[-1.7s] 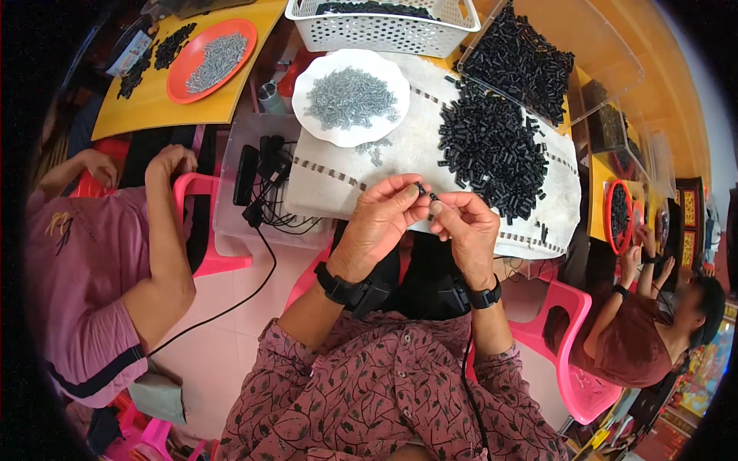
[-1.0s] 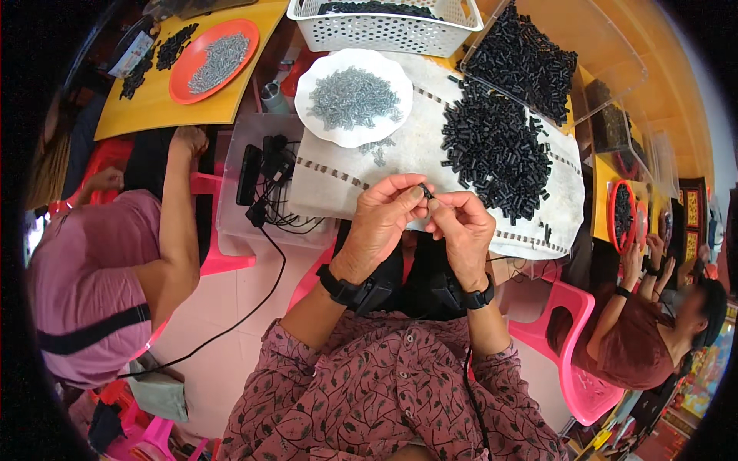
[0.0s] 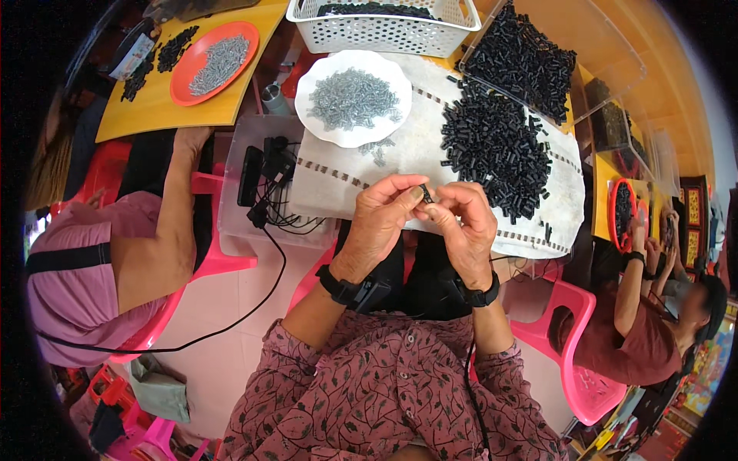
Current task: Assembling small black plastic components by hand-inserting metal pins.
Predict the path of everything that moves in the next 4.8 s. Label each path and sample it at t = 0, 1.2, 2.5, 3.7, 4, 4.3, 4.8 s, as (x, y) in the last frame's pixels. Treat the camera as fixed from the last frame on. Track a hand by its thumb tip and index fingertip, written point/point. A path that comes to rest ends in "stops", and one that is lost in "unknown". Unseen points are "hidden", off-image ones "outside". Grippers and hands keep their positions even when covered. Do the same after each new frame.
small black plastic clip half: (424, 192) (437, 202) hidden (419, 195) stops
left hand: (415, 191)/(424, 178) (434, 219)/(439, 189) (413, 200)/(414, 193) (420, 198)/(414, 188) (423, 195)/(415, 181) (424, 193)/(416, 174) (421, 185)/(415, 180)
right hand: (433, 207)/(442, 192) (436, 212)/(447, 196) (463, 287)/(463, 284) (466, 269)/(469, 270) (460, 279)/(466, 280) (458, 292)/(463, 284) (455, 298)/(457, 294)

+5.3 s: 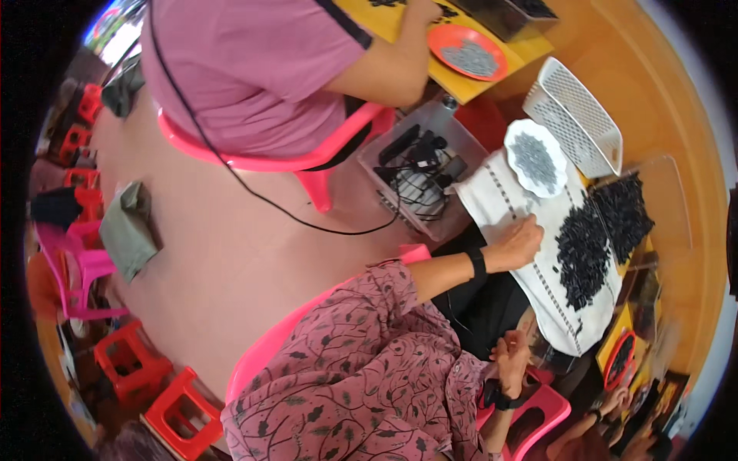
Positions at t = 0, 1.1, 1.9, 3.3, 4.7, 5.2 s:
left hand: (534, 245)/(531, 242) (539, 246)/(541, 241) (534, 233)/(535, 223) (526, 225)/(529, 222) (518, 219)/(524, 212) (524, 224)/(529, 219)
right hand: (501, 341)/(505, 335) (521, 333)/(524, 334) (501, 331)/(508, 329) (548, 282)/(549, 281) (532, 231)/(533, 227) (534, 235)/(537, 232)

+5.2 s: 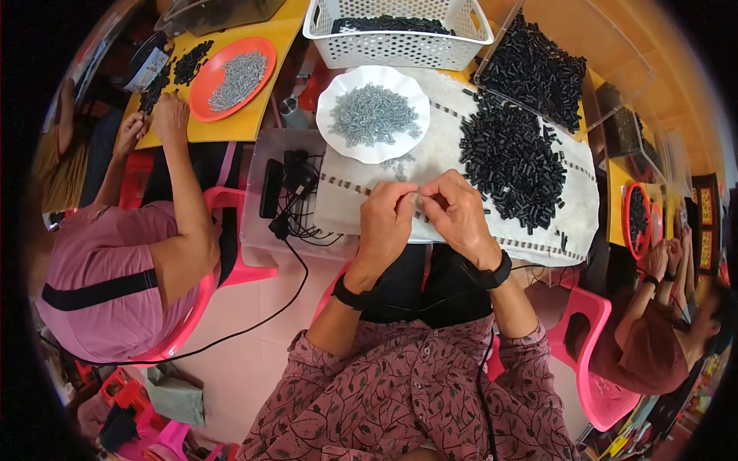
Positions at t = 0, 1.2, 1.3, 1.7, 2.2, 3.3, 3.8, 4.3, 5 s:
small black plastic clip half: (487, 211) (487, 211) (487, 211) (482, 210) (474, 217) (450, 214) (442, 208) (450, 215) (451, 218)
left hand: (409, 195)/(412, 184) (433, 209)/(435, 212) (440, 216)/(441, 219) (444, 230)/(446, 225) (450, 229)/(456, 220) (438, 210)/(452, 205) (435, 208)/(447, 194) (440, 213)/(450, 201) (443, 213)/(453, 206)
right hand: (427, 199)/(429, 194) (482, 227)/(483, 221) (495, 225)/(496, 219) (492, 218)/(493, 212) (484, 222)/(483, 215) (460, 232)/(461, 223) (464, 230)/(465, 223) (464, 226)/(465, 218) (463, 229)/(464, 216)

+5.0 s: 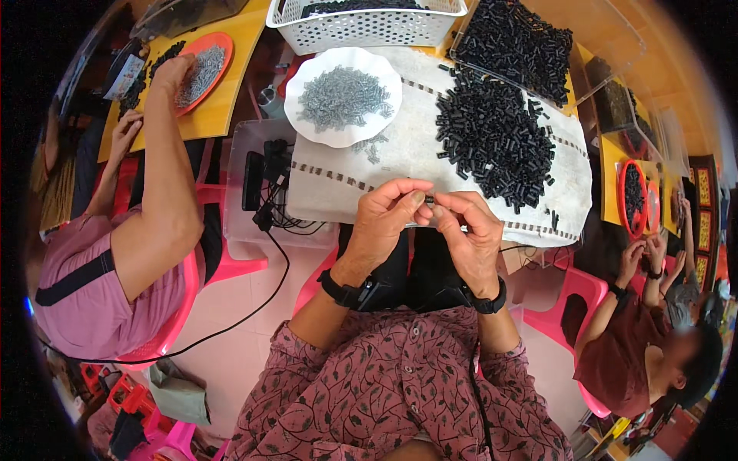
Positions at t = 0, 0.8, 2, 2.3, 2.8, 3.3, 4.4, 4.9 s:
right hand: (441, 210)/(440, 196) (434, 212)/(439, 207) (496, 200)/(495, 187) (483, 198)/(481, 186) (504, 198)/(507, 186) (503, 199)/(504, 192) (506, 168)/(509, 161) (500, 166)/(505, 158)

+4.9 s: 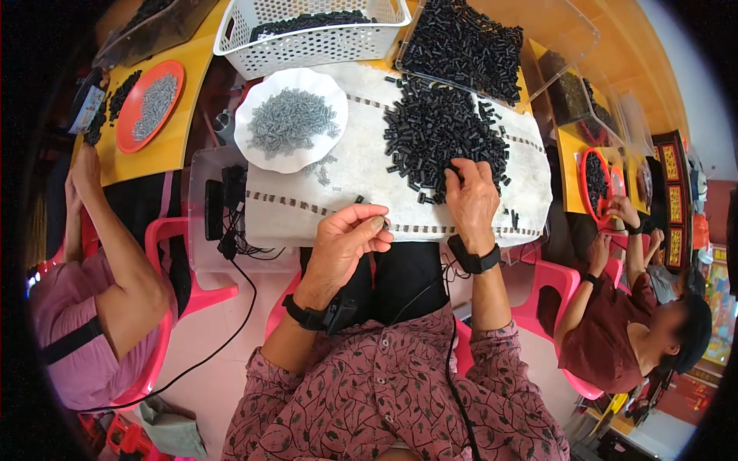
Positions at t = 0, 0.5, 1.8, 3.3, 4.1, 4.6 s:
small black plastic clip half: hidden hidden (400, 212) (386, 212) stops
right hand: (453, 173)/(457, 164) (455, 173)/(458, 165) (407, 217)/(404, 204) (392, 221)/(388, 206) (390, 224)/(389, 215) (389, 221)/(393, 214)

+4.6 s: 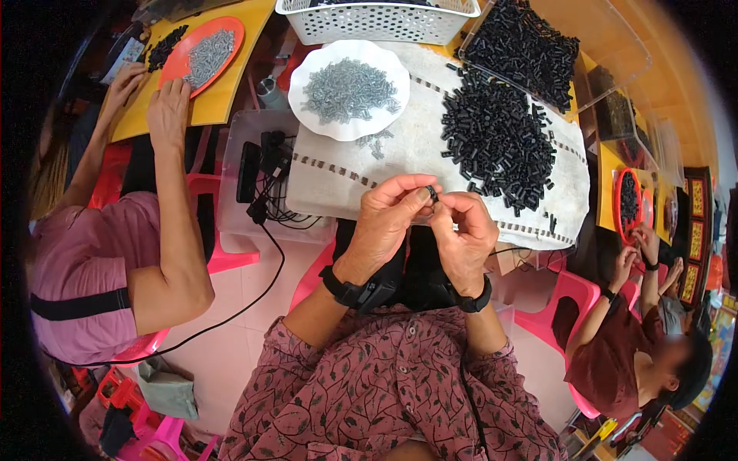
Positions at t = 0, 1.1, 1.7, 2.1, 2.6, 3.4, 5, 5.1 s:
small black plastic clip half: (431, 192) (430, 191) (432, 196) (432, 198) (443, 203) (458, 195) (430, 182) (430, 182)
small black plastic clip half: (435, 197) (433, 194) (434, 198) (433, 200) (443, 204) (458, 195) (430, 182) (430, 182)
left hand: (423, 192)/(432, 179) (422, 191)/(430, 180) (422, 192)/(432, 175) (423, 193)/(434, 171) (439, 220)/(446, 185) (448, 228)/(455, 222) (383, 169)/(385, 162) (384, 170)/(384, 163)
right hand: (439, 204)/(445, 198) (436, 204)/(443, 198) (439, 208)/(448, 195) (432, 214)/(441, 185) (442, 216)/(454, 194) (458, 205)/(468, 186) (514, 452)/outside (523, 453)/outside

